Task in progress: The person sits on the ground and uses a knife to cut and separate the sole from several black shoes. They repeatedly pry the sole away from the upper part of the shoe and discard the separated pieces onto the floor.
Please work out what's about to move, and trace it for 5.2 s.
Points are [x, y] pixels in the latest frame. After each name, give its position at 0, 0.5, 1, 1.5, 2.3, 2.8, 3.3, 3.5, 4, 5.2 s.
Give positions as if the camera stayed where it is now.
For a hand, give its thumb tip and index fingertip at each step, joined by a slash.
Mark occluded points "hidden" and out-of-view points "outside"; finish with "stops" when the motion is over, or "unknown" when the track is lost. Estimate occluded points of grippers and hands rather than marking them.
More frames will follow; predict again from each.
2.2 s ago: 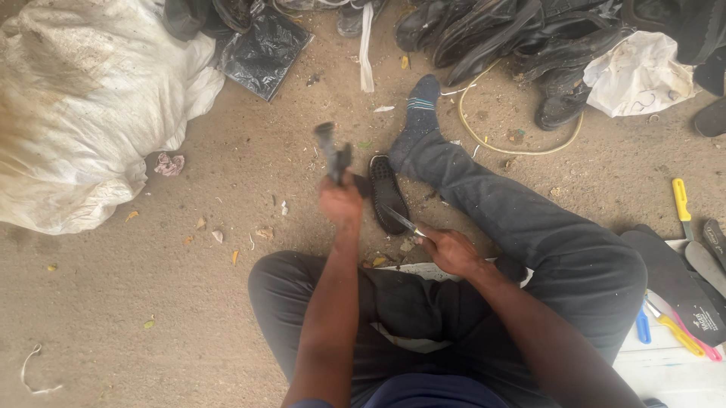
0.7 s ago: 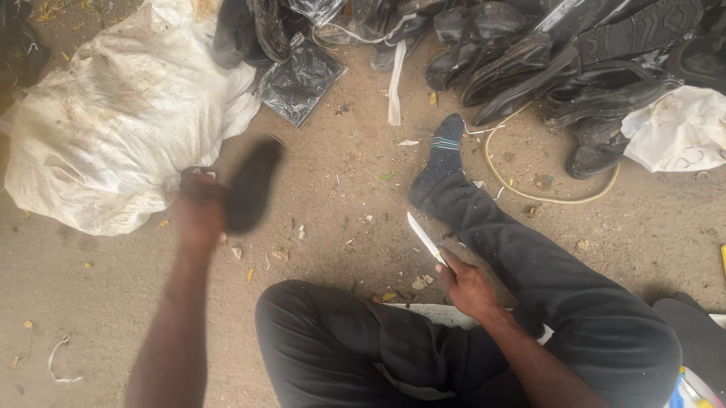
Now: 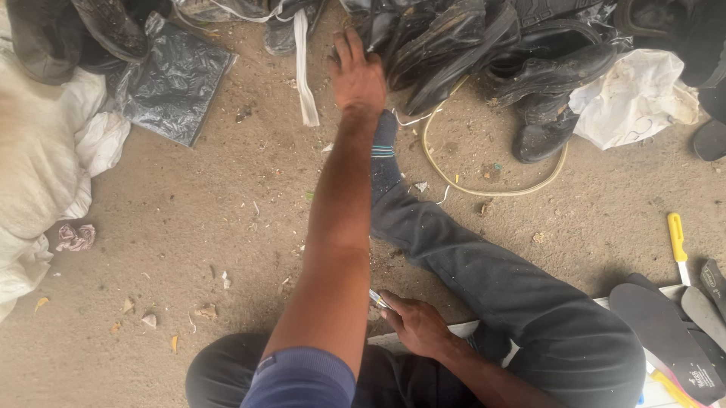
knife with yellow and white handle: [379, 300] [373, 272] [395, 259] [401, 283] [330, 187] [306, 196] [337, 243] [505, 140] [389, 269] [341, 254]
black lace-up shoe: [372, 28] [306, 200] [292, 220] [318, 237] [325, 246] [324, 248] [324, 248] [324, 248] [324, 248] [333, 233]
black lace-up shoe: hidden [285, 95] [253, 169] [253, 169] [253, 169] [257, 199] [287, 194] [289, 191] [276, 202] [276, 202]
left hand: [379, 66]/[366, 63] [284, 244]/[271, 229] [293, 242]/[286, 235] [327, 256]/[333, 247] [346, 242]/[330, 232] [305, 211]/[270, 213] [310, 209]/[267, 196] [319, 206]/[276, 196] [306, 249]/[289, 245] [327, 271]/[330, 265]
right hand: [384, 314]/[382, 290] [381, 288]/[379, 264] [400, 277]/[401, 253] [410, 306]/[412, 278] [325, 185]/[328, 191] [317, 193]/[327, 204] [348, 235]/[349, 254] [530, 174]/[489, 206] [401, 289]/[401, 293] [354, 271]/[358, 260]

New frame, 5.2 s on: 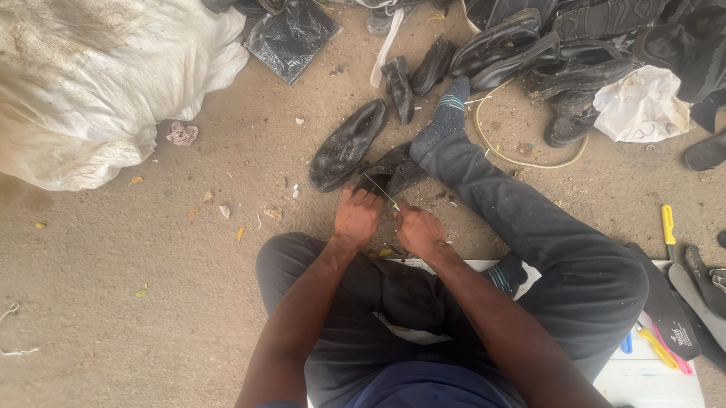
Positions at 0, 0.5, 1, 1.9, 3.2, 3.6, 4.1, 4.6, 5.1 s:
knife with yellow and white handle: [389, 198] [387, 202] [389, 210] [393, 264] [392, 264] [439, 270] [438, 234] [426, 232] [411, 219]
black lace-up shoe: [390, 175] [389, 173] [390, 175] [400, 193] [404, 200] [394, 201] [388, 176] stops
left hand: [374, 211]/[377, 207] [373, 204]/[374, 197] [370, 202]/[369, 195] [395, 219]/[392, 212] [367, 232]/[382, 231] [408, 250]/[413, 250] [429, 207]/[428, 202] [424, 193]/[423, 190] [398, 170]/[397, 170]
right hand: [398, 213]/[400, 208] [396, 223]/[399, 218] [387, 219]/[386, 225] [389, 266]/[384, 270] [391, 271]/[383, 278] [439, 278]/[438, 286] [440, 238]/[443, 234] [427, 238]/[427, 238] [410, 229]/[405, 236]

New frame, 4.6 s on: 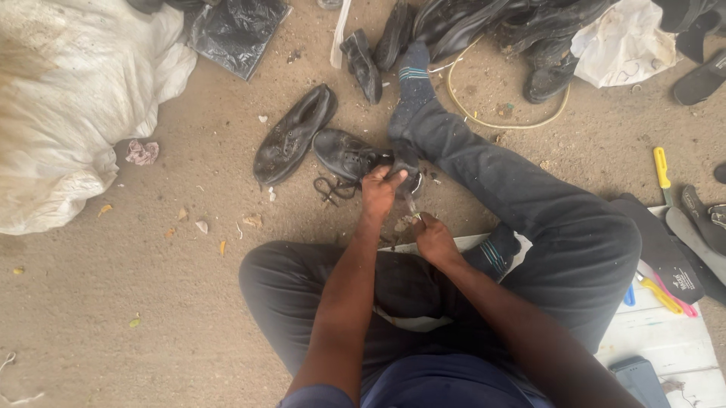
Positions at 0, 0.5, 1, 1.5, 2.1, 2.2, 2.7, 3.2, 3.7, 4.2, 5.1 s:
knife with yellow and white handle: [414, 211] [396, 200] [400, 206] [419, 183] [404, 215] [403, 231] [392, 242] [409, 217] [405, 240] [399, 233] [407, 195]
black lace-up shoe: [363, 160] [359, 161] [360, 157] [375, 180] [381, 183] [378, 179] [377, 182] [384, 159] [383, 166] [381, 171] [361, 181]
left hand: [405, 171]/[404, 168] [374, 151]/[374, 151] [371, 177]/[374, 167] [404, 173]/[393, 163] [395, 171]/[390, 163] [389, 171]/[384, 162] [378, 165]/[367, 158] [399, 181]/[375, 173] [389, 175]/[381, 167] [380, 181]/[373, 170] [340, 167]/[324, 136]
right hand: [415, 217]/[416, 217] [396, 210]/[393, 218] [397, 209]/[401, 213] [415, 184]/[419, 183] [404, 220]/[406, 218] [400, 232]/[405, 232] [395, 253]/[400, 262] [406, 227]/[408, 232] [406, 242]/[409, 252] [399, 241]/[393, 248] [406, 207]/[406, 200]

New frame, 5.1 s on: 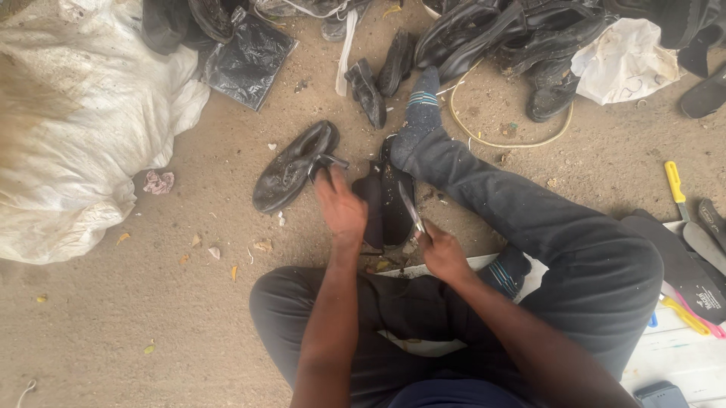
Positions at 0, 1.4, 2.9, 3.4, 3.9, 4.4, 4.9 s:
knife with yellow and white handle: [415, 216] [382, 223] [386, 243] [429, 234] [411, 222] [433, 212] [416, 199]
black lace-up shoe: [369, 204] [355, 235] [362, 259] [367, 214] [382, 192] [301, 221] hidden
left hand: [348, 190]/[331, 162] [345, 202]/[332, 204] [373, 286]/[362, 287] [328, 193]/[321, 199] [390, 229]/[361, 196] [295, 239]/[288, 231] outside
right hand: [414, 228]/[414, 221] [391, 231]/[386, 224] [414, 259]/[402, 241] [439, 242]/[437, 239] [421, 232]/[417, 217] [439, 228]/[438, 213] [433, 221]/[426, 204]

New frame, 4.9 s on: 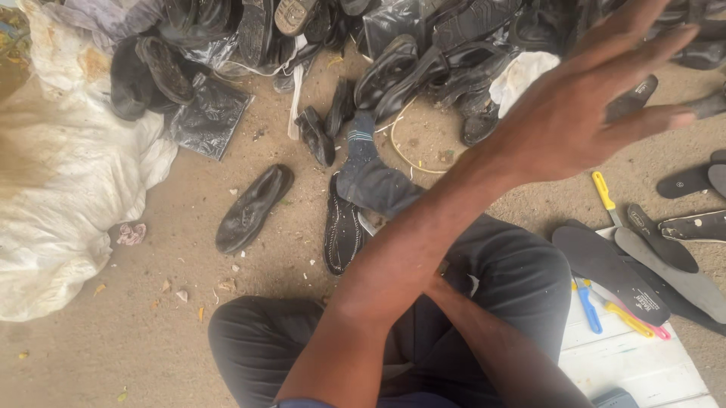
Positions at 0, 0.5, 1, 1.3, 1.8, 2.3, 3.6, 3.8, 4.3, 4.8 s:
knife with yellow and white handle: [370, 228] [375, 232] [391, 232] [384, 238] [384, 230] [383, 233] [348, 242] [359, 258] [350, 246] [340, 262]
black shoe sole with white stitching: [343, 224] [345, 223] [116, 204] hidden hidden hidden hidden hidden hidden hidden
black lace-up shoe: [254, 207] [254, 207] [254, 207] [253, 210] [300, 239] [332, 225] [338, 225] stops
left hand: [610, 114]/[599, 39] [339, 245]/[332, 256] [78, 243]/[103, 236] [282, 177]/[254, 163] [335, 257]/[316, 267] [334, 244]/[334, 236] [343, 248]/[340, 246] [341, 245]/[338, 241] [337, 244]/[333, 238] [331, 241]/[326, 234]
right hand: [387, 248]/[380, 232] [382, 245]/[382, 232] [398, 249]/[397, 238] [394, 254]/[393, 241] [392, 245]/[392, 233] [394, 254]/[395, 236] [369, 271]/[367, 248] [374, 275]/[373, 252] [357, 260]/[355, 258] [342, 274]/[339, 276]

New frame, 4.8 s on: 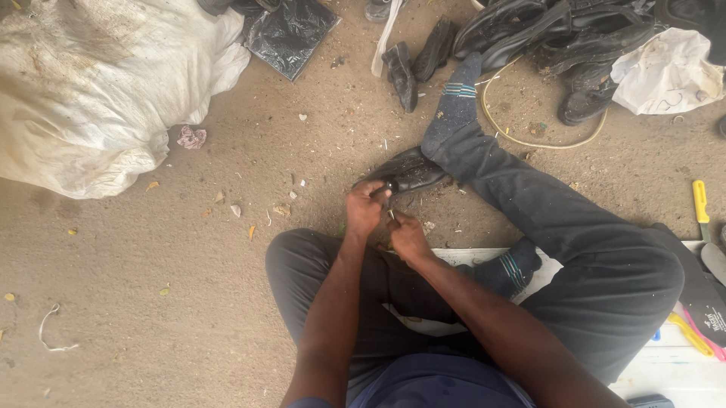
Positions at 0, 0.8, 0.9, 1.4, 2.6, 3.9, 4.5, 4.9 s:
knife with yellow and white handle: [392, 214] [400, 259] [410, 247] [458, 234] [418, 235] [422, 216] [440, 222] [434, 212]
black lace-up shoe: [404, 172] [400, 179] [407, 179] [425, 164] [429, 166] [375, 193] [395, 199] [398, 201]
left hand: [388, 191]/[384, 184] [357, 209]/[361, 204] [361, 210]/[363, 207] [436, 211]/[434, 205] [432, 198]/[443, 188] [418, 180]/[416, 181] [419, 156]/[416, 164] [416, 193]/[408, 184]
right hand: [392, 226]/[388, 229] [403, 271]/[398, 268] [417, 266]/[413, 262] [456, 246]/[450, 245] [413, 242]/[407, 244] [424, 230]/[420, 234] [438, 230]/[441, 230] [434, 222]/[436, 220]

